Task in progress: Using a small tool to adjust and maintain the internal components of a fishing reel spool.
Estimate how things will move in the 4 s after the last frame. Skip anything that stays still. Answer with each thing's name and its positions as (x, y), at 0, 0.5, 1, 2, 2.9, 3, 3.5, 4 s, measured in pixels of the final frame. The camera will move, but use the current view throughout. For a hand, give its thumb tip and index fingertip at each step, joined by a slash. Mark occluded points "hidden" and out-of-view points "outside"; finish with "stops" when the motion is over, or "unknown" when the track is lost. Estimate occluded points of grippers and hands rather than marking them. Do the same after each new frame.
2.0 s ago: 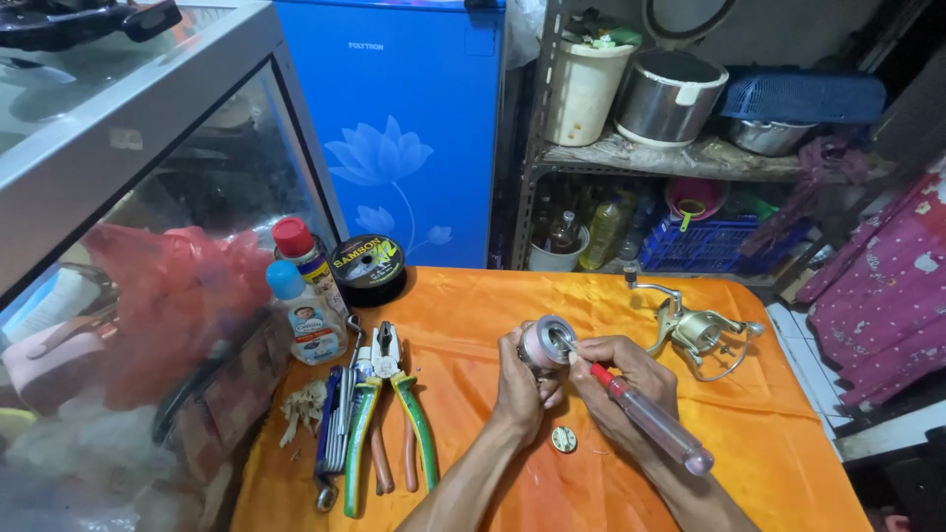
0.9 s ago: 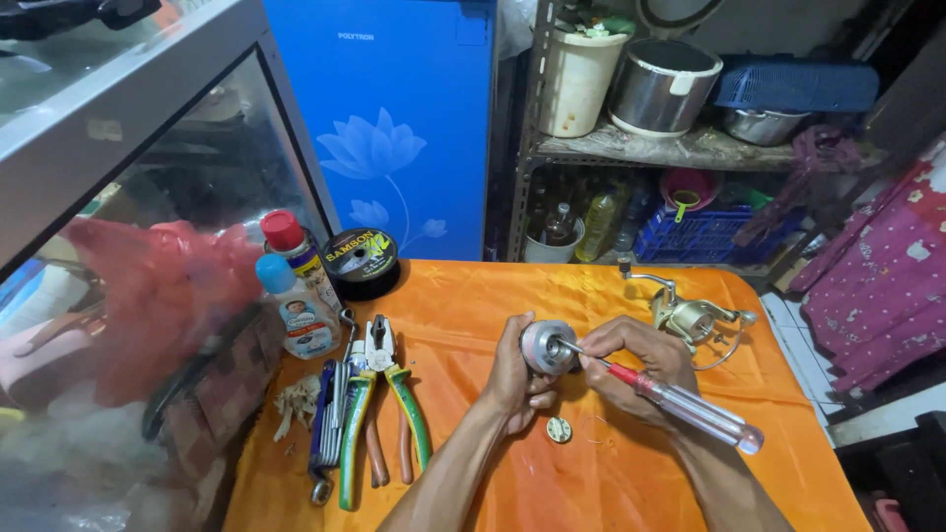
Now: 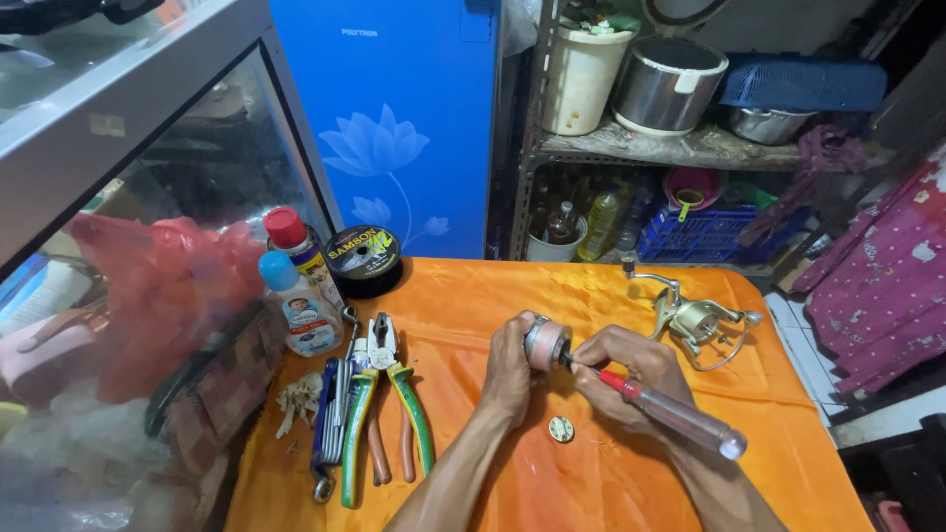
silver reel spool with pink line: (547, 346) (539, 339) (544, 344) (530, 342) (538, 353) (536, 354) (527, 340) (527, 343)
screwdriver with clear and red handle: (665, 409) (699, 368) (674, 393) (688, 367) (659, 421) (662, 416) (658, 421) (598, 447)
left hand: (527, 319)/(538, 341) (510, 309)/(544, 335) (524, 314)/(559, 333) (496, 322)/(542, 328) (515, 330)/(547, 332) (513, 331)/(546, 332) (492, 321)/(528, 321) (499, 323)/(534, 326)
right hand: (577, 370)/(583, 371) (594, 341)/(602, 342) (584, 355)/(590, 359) (596, 344)/(604, 350) (574, 373)/(588, 381) (569, 375)/(582, 382) (595, 354)/(582, 345) (547, 386)/(539, 385)

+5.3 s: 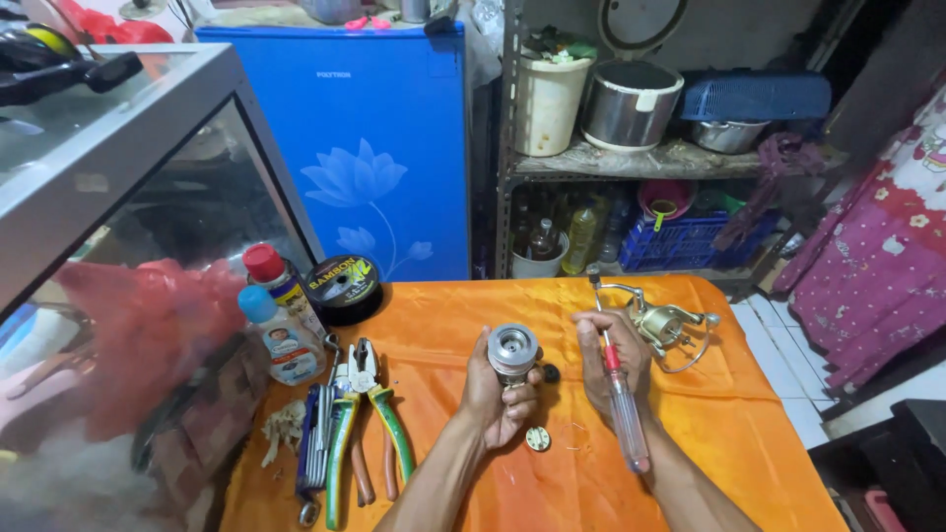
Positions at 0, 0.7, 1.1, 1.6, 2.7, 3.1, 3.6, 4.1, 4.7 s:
silver reel spool with pink line: (511, 352) (515, 348) (522, 354) (519, 352) (517, 357) (511, 357) (489, 362) (498, 369) (513, 375)
screwdriver with clear and red handle: (619, 392) (595, 416) (605, 394) (609, 396) (591, 445) (605, 409) (614, 427) (595, 461) (680, 349)
left hand: (486, 324)/(535, 354) (493, 323)/(533, 363) (497, 329)/(528, 343) (496, 328)/(521, 347) (504, 326)/(525, 351) (487, 327)/(514, 348) (473, 327)/(527, 347) (480, 339)/(537, 348) (500, 333)/(553, 368)
right hand: (585, 323)/(577, 320) (541, 356)/(535, 346) (543, 355)/(545, 342) (566, 330)/(565, 326) (529, 379)/(531, 365) (558, 341)/(555, 331) (571, 356)/(551, 350) (537, 397)/(533, 385) (577, 343)/(588, 357)

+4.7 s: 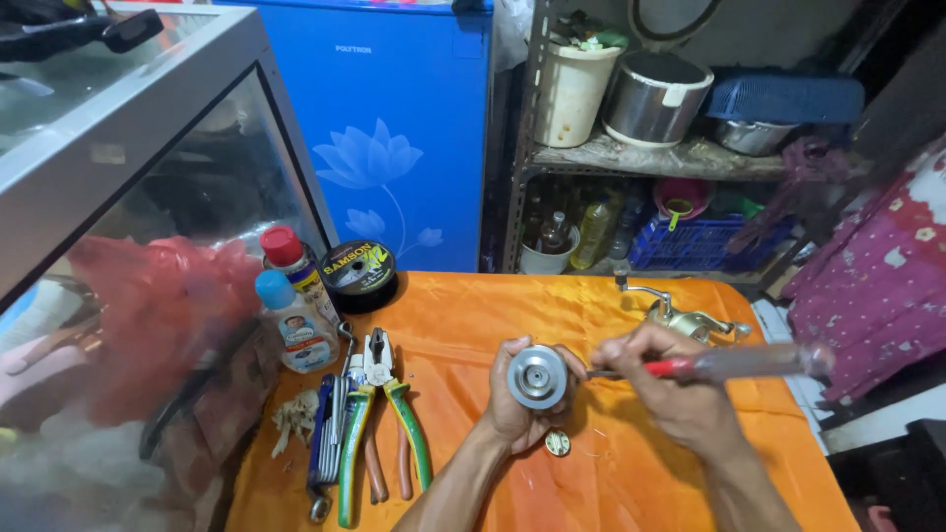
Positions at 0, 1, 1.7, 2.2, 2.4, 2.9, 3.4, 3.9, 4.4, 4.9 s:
silver reel spool with pink line: (537, 377) (531, 372) (529, 369) (515, 360) (510, 356) (516, 366) (511, 362) (531, 358) (536, 357) (527, 356)
screwdriver with clear and red handle: (721, 364) (634, 380) (602, 409) (572, 417) (573, 418) (612, 393) (590, 394) (610, 384) (623, 387) (619, 379)
left hand: (524, 332)/(579, 372) (512, 337)/(561, 366) (507, 333)/(553, 360) (489, 332)/(538, 350) (485, 331)/(536, 344) (485, 339)/(538, 351) (479, 341)/(526, 344) (503, 332)/(541, 350) (509, 329)/(540, 352) (496, 331)/(531, 345)
right hand: (609, 349)/(620, 364) (583, 386)/(571, 376) (558, 393)/(545, 399) (522, 413)/(515, 384) (528, 415)/(527, 375) (563, 389)/(558, 377) (542, 393)/(532, 382) (567, 386)/(561, 381) (575, 373)/(567, 389) (565, 366)/(566, 375)

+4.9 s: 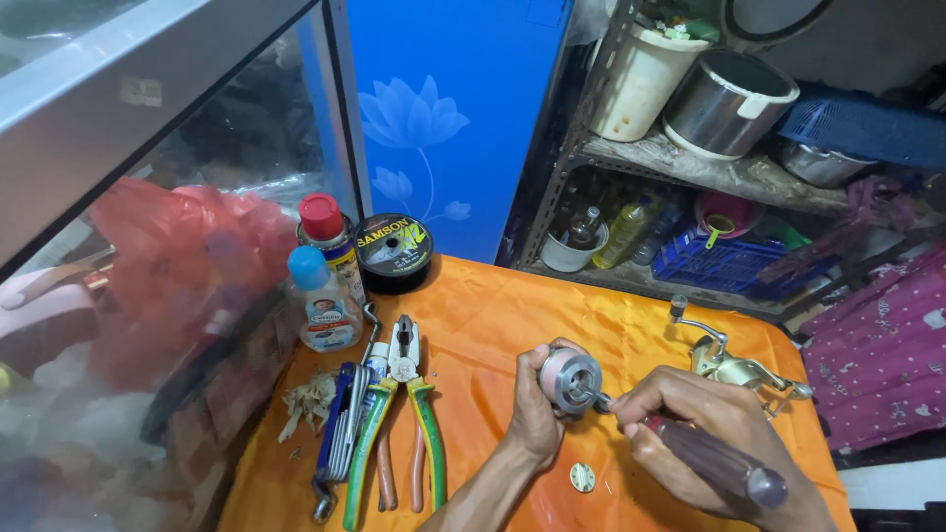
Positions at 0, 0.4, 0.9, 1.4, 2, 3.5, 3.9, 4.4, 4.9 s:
silver reel spool with pink line: (571, 380) (575, 368) (567, 362) (552, 355) (569, 374) (541, 365) (543, 370) (566, 371) (581, 375)
screwdriver with clear and red handle: (698, 449) (691, 426) (702, 412) (688, 398) (736, 376) (738, 382) (714, 437) (767, 431) (715, 414)
left hand: (540, 346)/(576, 368) (545, 338)/(569, 364) (536, 335)/(564, 355) (517, 334)/(566, 358) (552, 341)/(588, 385) (518, 338)/(588, 345) (520, 338)/(593, 347) (539, 341)/(590, 378) (551, 344)/(609, 382)
right hand: (633, 419)/(631, 427) (628, 410)/(632, 396) (629, 402)/(618, 390) (602, 369)/(587, 360) (655, 367)/(641, 378) (666, 380)/(654, 379) (647, 412)/(627, 419) (657, 389)/(644, 394) (626, 369)/(631, 401)

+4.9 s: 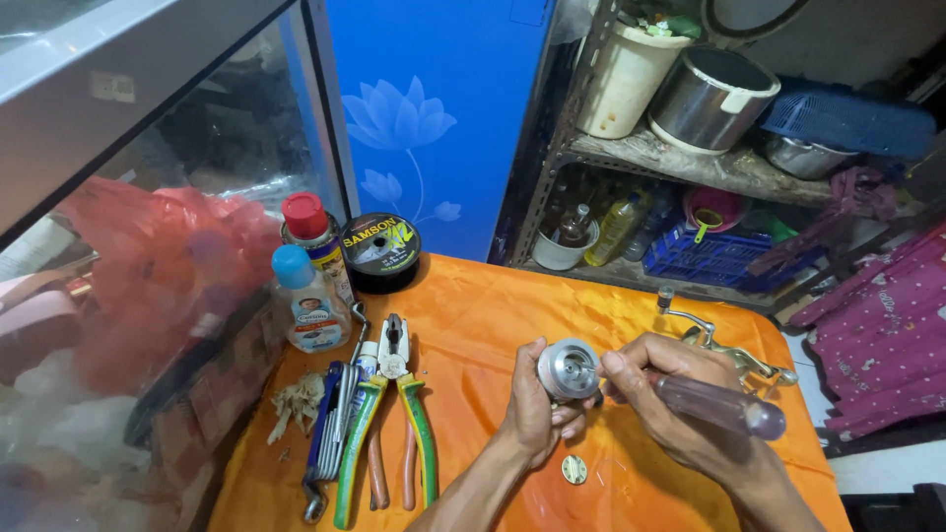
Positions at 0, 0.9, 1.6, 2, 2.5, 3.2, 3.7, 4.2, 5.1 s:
silver reel spool with pink line: (569, 369) (573, 378) (574, 380) (560, 376) (549, 371) (556, 383) (536, 370) (543, 381) (562, 380)
screwdriver with clear and red handle: (698, 400) (706, 381) (706, 378) (705, 384) (723, 435) (701, 443) (726, 355) (702, 449) (687, 466)
left hand: (539, 339)/(597, 375) (562, 344)/(606, 396) (550, 344)/(583, 375) (533, 355)/(568, 363) (513, 347)/(556, 351) (529, 361)/(571, 356) (502, 354)/(539, 343) (516, 339)/(570, 374) (540, 337)/(580, 374)
right hand: (610, 359)/(616, 392) (615, 367)/(605, 391) (611, 348)/(609, 387) (625, 342)/(607, 383) (618, 387)/(623, 377) (608, 403)/(605, 424) (696, 311)/(641, 368) (596, 404)/(595, 422) (609, 430)/(595, 420)

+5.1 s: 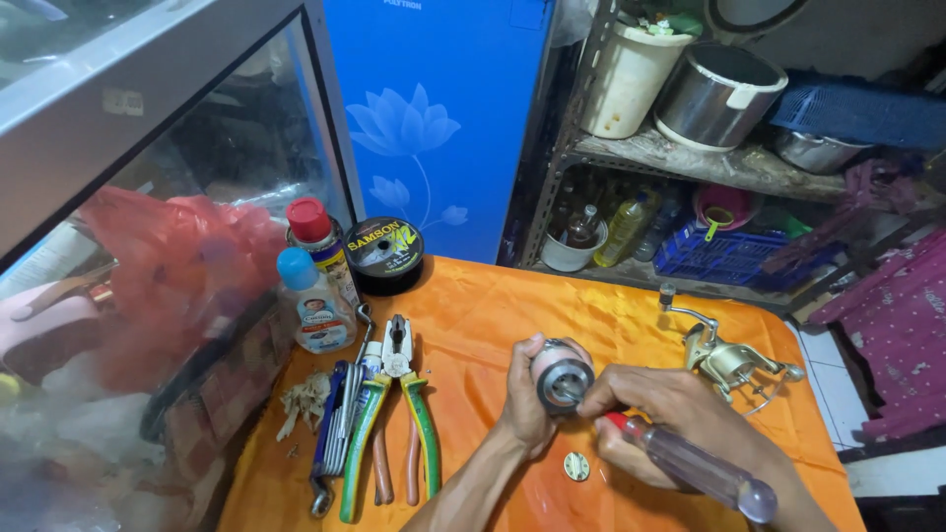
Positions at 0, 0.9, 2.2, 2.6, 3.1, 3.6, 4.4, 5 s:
silver reel spool with pink line: (562, 377) (535, 367) (553, 361) (573, 350) (569, 358) (563, 357) (563, 341) (545, 327)
screwdriver with clear and red handle: (683, 460) (696, 427) (609, 396) (579, 378) (585, 412) (594, 350) (633, 284) (584, 412)
left hand: (539, 335)/(579, 371) (511, 338)/(578, 353) (531, 325)/(569, 349) (536, 319)/(605, 344) (469, 325)/(568, 319) (543, 325)/(603, 328) (536, 331)/(578, 334) (515, 320)/(562, 321)
right hand: (605, 424)/(591, 415) (628, 363)/(618, 348) (589, 357)/(571, 314) (567, 381)/(551, 319) (557, 405)/(562, 322) (569, 375)/(560, 315) (605, 317)/(609, 309) (593, 420)/(619, 422)

